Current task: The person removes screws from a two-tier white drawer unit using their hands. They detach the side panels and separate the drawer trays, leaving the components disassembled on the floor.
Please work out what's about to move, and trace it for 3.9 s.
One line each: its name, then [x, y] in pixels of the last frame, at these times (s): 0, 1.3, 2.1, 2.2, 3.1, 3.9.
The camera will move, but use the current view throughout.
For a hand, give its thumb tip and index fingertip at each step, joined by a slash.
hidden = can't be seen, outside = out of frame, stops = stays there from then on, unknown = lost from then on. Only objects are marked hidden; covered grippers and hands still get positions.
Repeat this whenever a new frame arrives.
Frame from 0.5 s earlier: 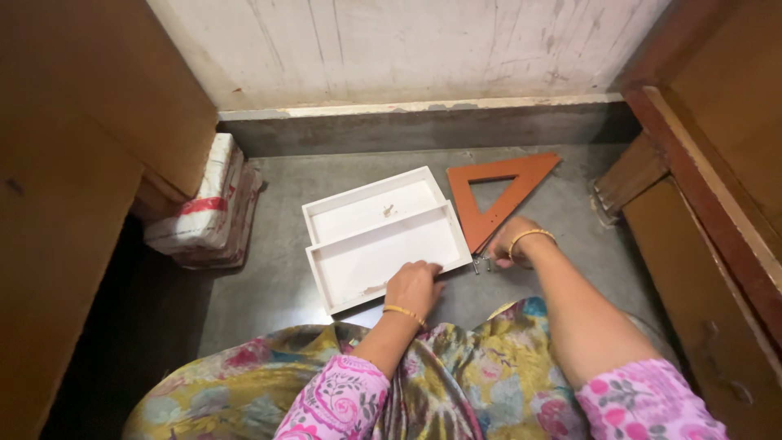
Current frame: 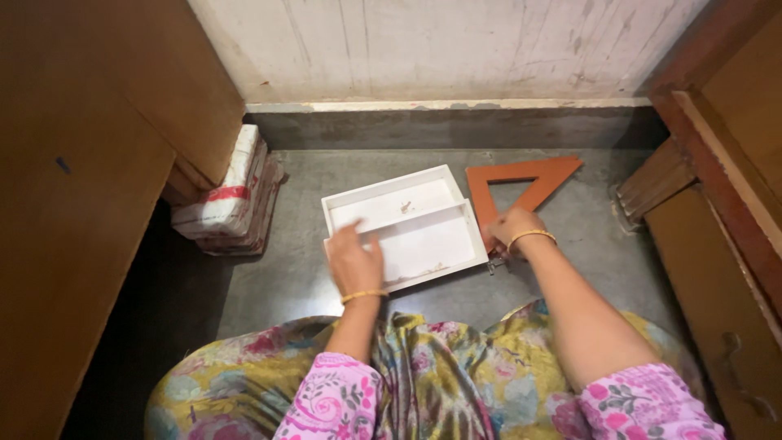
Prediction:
white rectangular drawer tray: [409, 249] [387, 187] [360, 173] [370, 180] [367, 232] [344, 172]
left hand: [373, 237]/[361, 222] [334, 215]/[317, 200] [293, 212]/[283, 195] [304, 220]/[291, 203] [304, 254]/[290, 245] [294, 195]/[273, 194]
right hand: [490, 230]/[491, 241] [448, 179]/[460, 184] [435, 154]/[438, 152] [443, 160]/[446, 159] [460, 220]/[511, 193] [475, 221]/[498, 208]

